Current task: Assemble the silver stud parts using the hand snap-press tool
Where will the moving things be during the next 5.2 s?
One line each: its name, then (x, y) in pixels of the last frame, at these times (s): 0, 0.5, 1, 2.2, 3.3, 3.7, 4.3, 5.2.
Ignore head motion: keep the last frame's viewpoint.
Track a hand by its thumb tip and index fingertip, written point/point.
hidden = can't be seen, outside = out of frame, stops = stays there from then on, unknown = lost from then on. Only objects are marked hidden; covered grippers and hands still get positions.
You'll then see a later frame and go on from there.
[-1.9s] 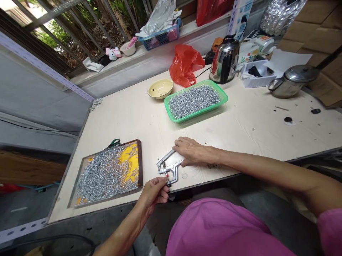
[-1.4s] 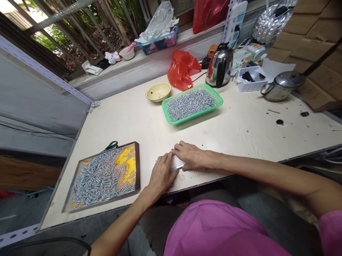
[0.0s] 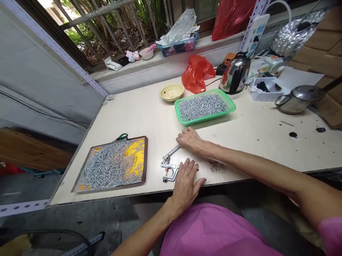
silver snap-press pliers: (171, 165) (174, 154) (176, 167) (172, 165) (173, 164) (180, 165) (181, 161) (175, 152)
left hand: (204, 179)/(200, 166) (202, 185)/(201, 170) (134, 159)/(134, 161) (169, 171)/(163, 179) (167, 170)/(163, 173) (180, 168)/(180, 153) (181, 163)/(181, 158) (194, 180)/(195, 169)
right hand: (179, 147)/(179, 146) (158, 178)/(158, 182) (195, 105)/(192, 103) (185, 167)/(185, 169) (183, 166)/(177, 155) (186, 171)/(180, 152) (185, 161)/(186, 158) (166, 173)/(169, 175)

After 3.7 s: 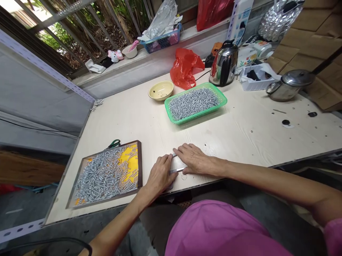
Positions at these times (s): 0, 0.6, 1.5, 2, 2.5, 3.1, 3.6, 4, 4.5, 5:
silver snap-press pliers: (176, 167) (177, 163) (170, 154) (167, 174) (167, 174) (169, 171) (168, 171) (168, 170) (170, 166) (176, 164)
left hand: (176, 171)/(175, 155) (177, 165)/(176, 159) (191, 181)/(192, 170) (159, 170)/(162, 163) (127, 161)/(129, 165) (164, 177)/(162, 181) (166, 179)/(162, 185) (167, 178)/(162, 184) (172, 173)/(169, 163) (180, 166)/(176, 160)
right hand: (183, 172)/(175, 155) (181, 163)/(182, 159) (162, 178)/(166, 179) (154, 139)/(150, 139) (182, 131)/(177, 128) (182, 172)/(182, 174) (182, 171)/(182, 174) (181, 173)/(173, 152) (181, 169)/(179, 158) (182, 162)/(180, 160)

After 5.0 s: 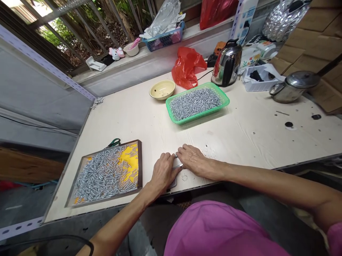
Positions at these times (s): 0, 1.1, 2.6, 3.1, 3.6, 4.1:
silver snap-press pliers: (177, 165) (163, 168) (164, 166) (167, 165) stops
left hand: (180, 167)/(176, 160) (183, 175)/(190, 166) (126, 160)/(128, 165) (159, 170)/(158, 173) (162, 171)/(160, 175) (165, 174)/(161, 178)
right hand: (182, 163)/(181, 160) (165, 161)/(166, 161) (178, 170)/(176, 168) (179, 169)/(178, 170) stops

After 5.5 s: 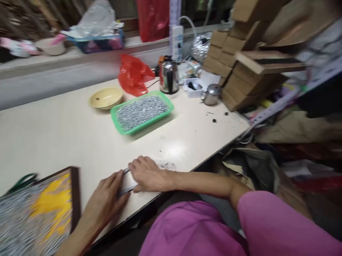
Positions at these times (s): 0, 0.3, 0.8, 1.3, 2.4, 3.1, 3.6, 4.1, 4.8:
silver snap-press pliers: (126, 183) (135, 181) (138, 184) (125, 198) (128, 199) (127, 198) (125, 199) (125, 199) (130, 197)
left hand: (130, 189)/(128, 170) (137, 186)/(134, 171) (137, 189)/(135, 179) (149, 202)/(153, 188) (69, 208)/(74, 211) (119, 209)/(117, 217) (122, 211)/(119, 219) (122, 211)/(119, 220) (133, 202)/(131, 182)
right hand: (134, 191)/(132, 169) (139, 187)/(139, 170) (140, 188)/(142, 179) (138, 163)/(140, 164) (127, 124)/(122, 118) (142, 196)/(142, 194) (139, 198)/(142, 195) (141, 202)/(127, 173) (142, 195)/(126, 180)

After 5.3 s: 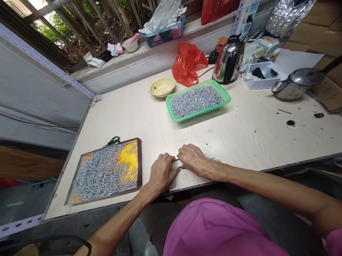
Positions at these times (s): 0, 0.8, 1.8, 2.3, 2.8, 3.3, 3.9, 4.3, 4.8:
silver snap-press pliers: (176, 165) (165, 169) (158, 173) (165, 169) (167, 168) (167, 169) (167, 171) stops
small silver stud: hidden hidden hidden hidden (160, 178) (160, 179) (161, 183) stops
left hand: (177, 169)/(175, 162) (191, 181)/(193, 168) (121, 158)/(129, 153) (144, 168)/(144, 167) (163, 175)/(159, 181) (165, 178)/(157, 183) (167, 182)/(159, 187) (168, 184)/(161, 190) (169, 184)/(161, 190)
right hand: (181, 164)/(182, 161) (180, 144)/(180, 145) (155, 143)/(153, 144) (178, 165)/(176, 162) (180, 170)/(181, 170) (181, 169)/(182, 171) (181, 169)/(182, 170) (183, 169)/(183, 173) (181, 175)/(172, 150)

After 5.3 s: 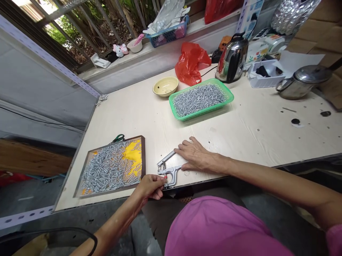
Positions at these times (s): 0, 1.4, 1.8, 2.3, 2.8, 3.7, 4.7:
silver snap-press pliers: (170, 169) (179, 163) (168, 168) (172, 158) (168, 178) (172, 171) (171, 171)
left hand: (171, 179)/(164, 187) (179, 167)/(178, 155) (197, 181)/(195, 168) (201, 199)/(200, 186) (128, 155)/(132, 153) (162, 171)/(161, 175) (167, 177)/(164, 184)
right hand: (182, 168)/(178, 154) (183, 165)/(182, 156) (183, 147)/(183, 147) (164, 182)/(167, 182) (164, 141)/(161, 141) (186, 175)/(183, 173) (185, 174)/(185, 175)

